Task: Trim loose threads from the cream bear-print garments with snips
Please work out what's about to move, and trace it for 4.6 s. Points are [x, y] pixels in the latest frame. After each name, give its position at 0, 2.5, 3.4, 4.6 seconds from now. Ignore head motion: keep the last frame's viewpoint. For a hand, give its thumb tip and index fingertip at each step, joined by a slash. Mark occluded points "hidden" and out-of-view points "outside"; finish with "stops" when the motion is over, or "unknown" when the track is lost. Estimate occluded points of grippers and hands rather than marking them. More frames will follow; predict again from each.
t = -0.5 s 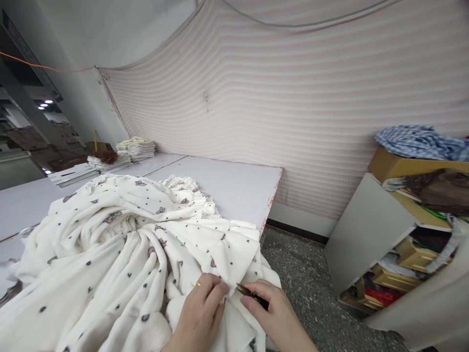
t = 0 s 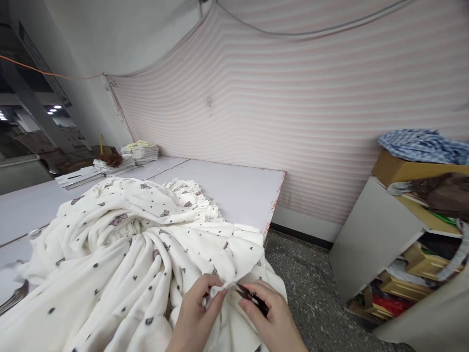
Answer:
black thread snips: [253, 298] [247, 304] [251, 305] [239, 283]
bunch of cream bear-print garments: [154, 274] [166, 272] [151, 283] [144, 283]
left hand: [221, 290]/[224, 291] [168, 281]/[180, 266] [198, 302]/[212, 294] [210, 287]/[214, 296]
right hand: [241, 297]/[235, 290] [238, 296]/[234, 293] [240, 306]/[232, 295] [228, 280]/[227, 278]

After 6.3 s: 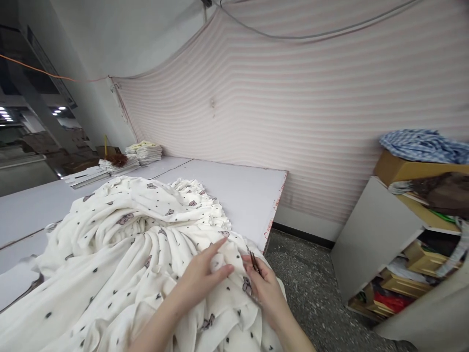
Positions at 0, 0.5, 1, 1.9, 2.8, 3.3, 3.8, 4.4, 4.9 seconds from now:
black thread snips: [255, 264] [241, 268] [241, 283] [234, 283] [227, 281] [224, 280] [264, 273] stops
bunch of cream bear-print garments: [161, 274] [159, 266] [158, 271] [149, 275] [147, 274] [145, 277] [147, 296] [149, 291] [154, 282]
left hand: [228, 265]/[228, 246] [200, 270]/[201, 275] [200, 287]/[210, 292] [198, 286]/[203, 291] [204, 269]/[206, 272] [196, 268]/[198, 270] unknown
right hand: [247, 263]/[241, 258] [238, 268]/[230, 264] [232, 285]/[226, 285] [223, 285]/[220, 284] [215, 277]/[213, 270] [214, 270]/[214, 275] [260, 273]/[260, 265] unknown

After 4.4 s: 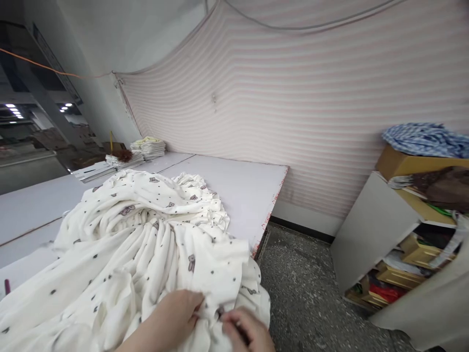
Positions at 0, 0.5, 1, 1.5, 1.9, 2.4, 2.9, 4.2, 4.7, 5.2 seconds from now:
black thread snips: [258, 257] [258, 257] [252, 283] [239, 297] [236, 292] [235, 271] [223, 272] [232, 307] [255, 275] [235, 255]
bunch of cream bear-print garments: [154, 269] [158, 259] [153, 266] [147, 267] [143, 268] [141, 266] [143, 263] [147, 257] stops
left hand: [197, 311]/[204, 314] [235, 276]/[232, 266] [200, 284]/[208, 300] [202, 287]/[203, 306] [201, 286]/[196, 309] [209, 275]/[212, 278] [209, 271]/[212, 274] unknown

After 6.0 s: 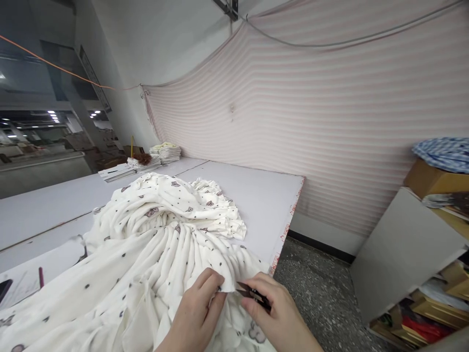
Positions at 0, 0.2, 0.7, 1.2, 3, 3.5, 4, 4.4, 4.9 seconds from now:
black thread snips: [254, 295] [251, 295] [250, 286] [245, 280] [286, 280] [273, 262] [280, 298] [283, 282] [252, 308]
bunch of cream bear-print garments: [165, 272] [164, 271] [166, 269] [162, 269] hidden [168, 291] [167, 281] [167, 275] [163, 278]
left hand: [220, 288]/[225, 293] [220, 288]/[225, 293] [218, 284]/[221, 286] [221, 274]/[221, 280] unknown
right hand: [243, 299]/[236, 294] [237, 297]/[230, 293] [242, 283]/[236, 284] [233, 278]/[232, 274] [273, 272]/[270, 270] [261, 271]/[255, 265] [272, 300]/[266, 288] [273, 280]/[268, 275] [246, 310]/[244, 302]

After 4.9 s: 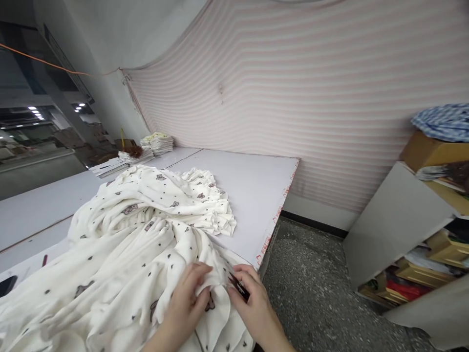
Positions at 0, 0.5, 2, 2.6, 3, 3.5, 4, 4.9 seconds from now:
black thread snips: [239, 286] [235, 292] [226, 285] [225, 282] [225, 279] [230, 285] [232, 274] [258, 270]
bunch of cream bear-print garments: [147, 266] [140, 271] [134, 270] [138, 269] [138, 265] [137, 263] [138, 264] [150, 255]
left hand: [204, 285]/[211, 278] [201, 292]/[197, 304] [208, 275]/[213, 279] [212, 279]/[217, 278] [212, 277]/[216, 277] [214, 275]/[218, 276] [215, 269]/[222, 268] [228, 269]/[228, 266]
right hand: [233, 288]/[231, 282] [224, 292]/[221, 292] [218, 283]/[214, 284] [220, 281]/[216, 280] [222, 279]/[215, 276] [224, 285]/[219, 278] [221, 275]/[221, 272] [252, 267]/[247, 264]

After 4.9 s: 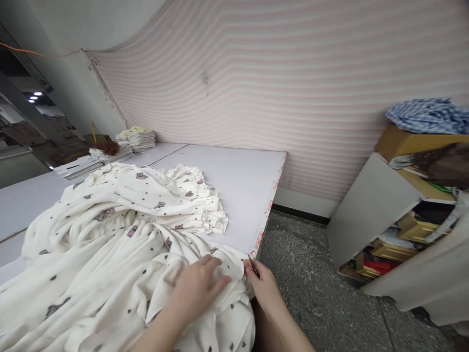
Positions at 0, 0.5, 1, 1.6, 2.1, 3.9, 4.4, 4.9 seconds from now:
black thread snips: [254, 267] [250, 267] [242, 273] [213, 281] [215, 279] [222, 259] [215, 258] [208, 256]
bunch of cream bear-print garments: [132, 266] [137, 257] [123, 269] [113, 274] [110, 277] outside outside outside
left hand: [223, 271]/[223, 268] [203, 251]/[209, 261] [195, 285]/[201, 291] [199, 275]/[202, 273] [195, 273]/[201, 274] [173, 248]/[178, 244] unknown
right hand: [248, 265]/[242, 262] [240, 272]/[248, 254] [237, 274]/[235, 269] [213, 282]/[200, 275] [207, 281]/[203, 272] [213, 243]/[206, 239] [170, 245]/[174, 237] [197, 257]/[197, 254]

